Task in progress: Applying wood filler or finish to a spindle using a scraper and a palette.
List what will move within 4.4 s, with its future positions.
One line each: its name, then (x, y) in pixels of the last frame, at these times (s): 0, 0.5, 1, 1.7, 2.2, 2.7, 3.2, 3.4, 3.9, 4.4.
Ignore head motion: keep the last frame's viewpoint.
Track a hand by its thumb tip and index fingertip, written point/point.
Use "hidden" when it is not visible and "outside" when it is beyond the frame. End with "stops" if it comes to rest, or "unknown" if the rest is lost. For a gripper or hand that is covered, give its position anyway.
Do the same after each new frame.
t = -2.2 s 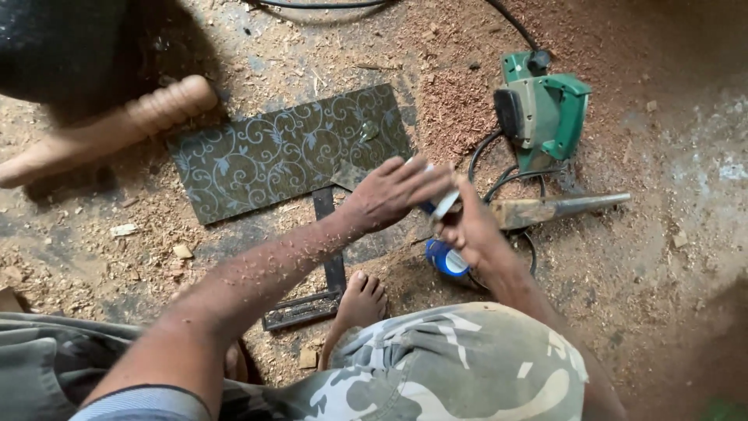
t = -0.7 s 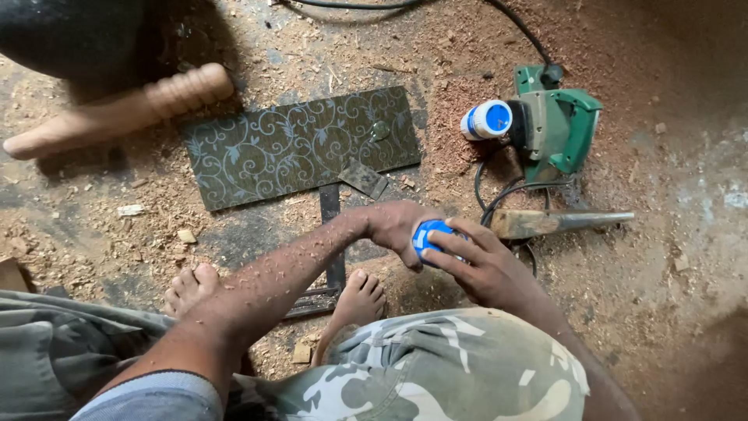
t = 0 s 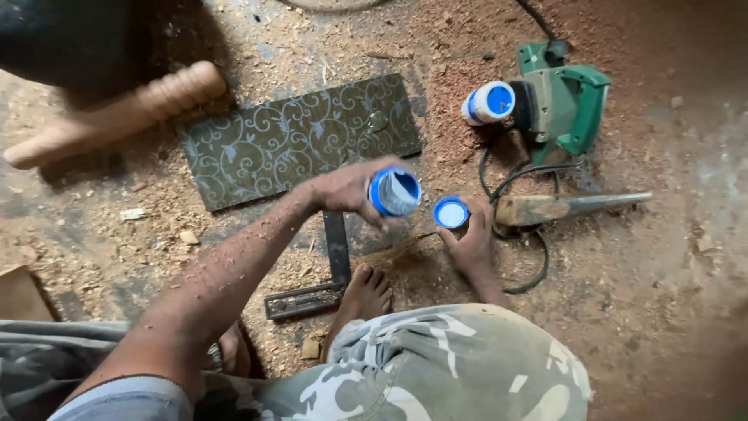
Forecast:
blue jar: (393, 192) (336, 113) (352, 115) (369, 109) (375, 105) (376, 101) (378, 100) (377, 94) (376, 90) (362, 81)
flat metal scraper: (362, 168) (367, 171) (405, 169) (431, 135) (436, 124) (436, 113) (428, 104) (427, 107) (419, 119) (399, 126)
left hand: (381, 238)/(409, 176) (344, 152)/(344, 86) (340, 155)/(363, 90) (343, 137)/(383, 83) (348, 133)/(388, 76) (350, 129)/(389, 71) (358, 135)/(389, 74) (360, 134)/(389, 69) (363, 130)/(386, 64) (363, 123)/(365, 54)
right hand: (435, 232)/(459, 198) (365, 184)/(385, 172) (396, 182)/(407, 180) (424, 142)/(423, 135) (424, 132)/(425, 120) (427, 126)/(427, 112) (433, 127)/(425, 112) (434, 128)/(423, 117) (431, 133)/(418, 122) (404, 143)/(399, 136)

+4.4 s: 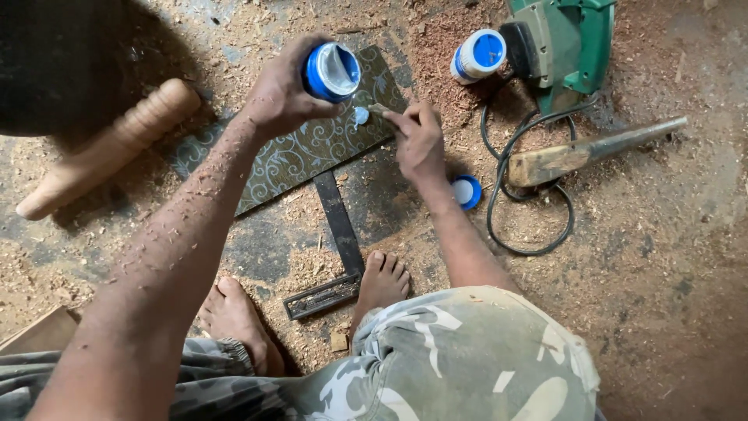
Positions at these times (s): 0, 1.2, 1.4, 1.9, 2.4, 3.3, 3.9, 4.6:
blue jar: (331, 72) (362, 132) (388, 151) (390, 189) (405, 207) (425, 208) (478, 154) (469, 144)
blue jar lid: (465, 192) (465, 180) (456, 158) (422, 179) (439, 197) (440, 208) (494, 154) (492, 148)
flat metal scraper: (381, 111) (329, 170) (329, 170) (329, 170) (329, 170) (329, 170) (329, 170) (318, 155)
left hand: (342, 117)/(328, 41) (368, 174)/(368, 108) (385, 188)/(393, 126) (385, 209)/(406, 172) (406, 212)/(420, 202) (417, 236)/(434, 185) (363, 158)/(394, 103) (292, 172)/(285, 114)
right hand: (395, 125)/(388, 119) (454, 199)/(464, 161) (459, 161)/(473, 143) (428, 208)/(432, 136) (442, 228)/(429, 173) (433, 246)/(436, 188) (468, 164)/(503, 136) (333, 182)/(350, 170)

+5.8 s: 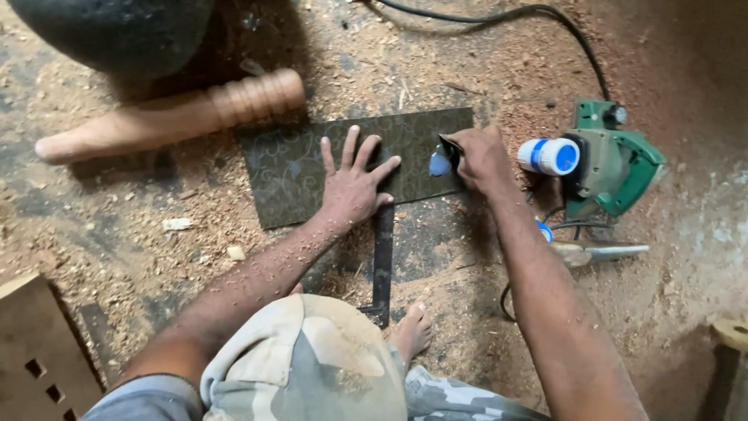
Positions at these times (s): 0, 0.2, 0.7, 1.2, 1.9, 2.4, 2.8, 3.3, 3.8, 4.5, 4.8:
flat metal scraper: (450, 146) (447, 158) (451, 154) (445, 153) (462, 154) (466, 159) (466, 162) (475, 152) (458, 161) (492, 157) (446, 173)
right hand: (462, 148)/(448, 139) (459, 168)/(446, 158) (462, 163)/(462, 156) (459, 162)/(449, 154) (462, 164)/(446, 153) (467, 181)/(450, 171) (465, 160)/(452, 162) (463, 161)/(452, 160) (450, 166)/(441, 176) (475, 161)/(468, 153) (449, 177)/(442, 171)

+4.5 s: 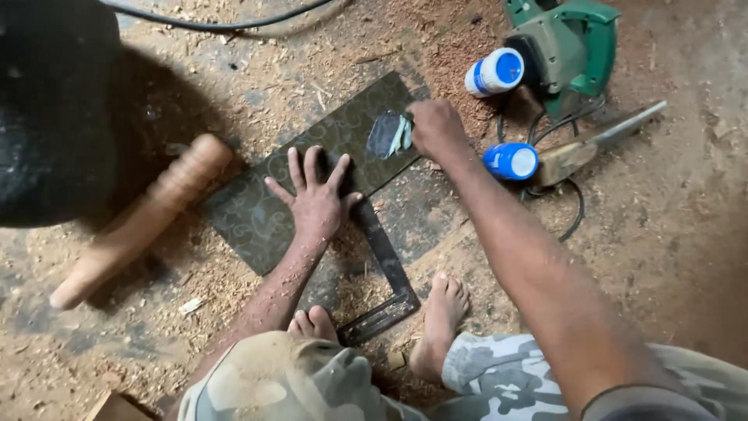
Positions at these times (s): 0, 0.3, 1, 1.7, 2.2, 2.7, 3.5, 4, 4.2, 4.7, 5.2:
flat metal scraper: (409, 118) (382, 153) (380, 170) (372, 129) (366, 150) (396, 139) (379, 122) (383, 158) (382, 114) (377, 128) (366, 154)
left hand: (358, 199)/(344, 162) (357, 199)/(342, 162) (358, 204)/(342, 163) (355, 198)/(326, 151) stops
right hand: (410, 124)/(400, 120) (398, 149)/(392, 146) (386, 163)/(381, 164) (383, 127)/(370, 128) (365, 155)/(364, 157) (404, 145)/(395, 141) (396, 131)/(384, 128) (393, 142)/(391, 153) (387, 132)/(384, 139) (385, 125)/(372, 127) (372, 155)/(367, 159)

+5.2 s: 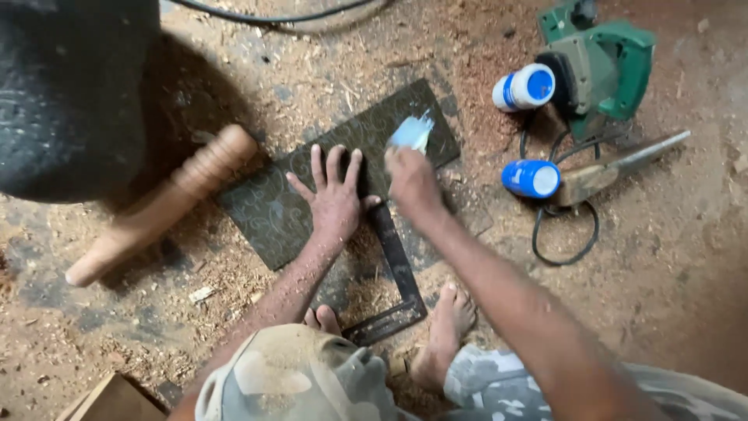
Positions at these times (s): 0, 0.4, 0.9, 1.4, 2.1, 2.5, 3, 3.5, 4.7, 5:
flat metal scraper: (394, 151) (430, 125) (414, 126) (399, 165) (404, 122) (419, 107) (429, 105) (420, 108) (398, 164) (406, 113)
right hand: (399, 153)/(394, 156) (436, 128)/(428, 122) (422, 151)/(413, 147) (419, 166)/(402, 159) (417, 123)/(404, 119) (426, 123)/(423, 129) (433, 112)/(426, 105) (426, 127)/(416, 130) (406, 154)/(407, 165) (414, 116)/(409, 115)

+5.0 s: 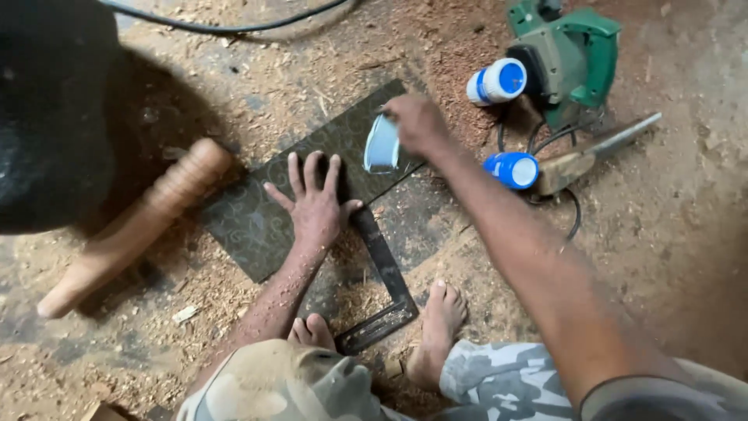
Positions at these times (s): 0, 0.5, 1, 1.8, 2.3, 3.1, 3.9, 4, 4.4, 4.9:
flat metal scraper: (387, 113) (394, 115) (407, 120) (386, 106) (380, 159) (401, 145) (421, 143) (420, 143) (451, 155) (442, 187)
turned wooden spindle: (134, 228) (134, 228) (134, 228) (134, 228) (134, 228) (134, 228) (157, 227) (177, 194) (196, 186) (259, 130)
left hand: (362, 203)/(337, 155) (361, 202)/(336, 156) (360, 203)/(336, 156) (361, 197)/(337, 151) (364, 203)/(339, 156) (364, 201)/(339, 154) (196, 212)/(162, 182) (204, 212)/(169, 177) (89, 127)/(168, 75) (182, 47)/(215, 19)
right hand: (395, 116)/(390, 115) (395, 126)/(391, 128) (410, 130)/(405, 127) (396, 133)/(391, 140) (394, 153)/(386, 154) (410, 163)/(401, 160) (423, 148)/(420, 141) (428, 149)/(425, 139) (460, 167)/(462, 147) (455, 203)/(453, 180)

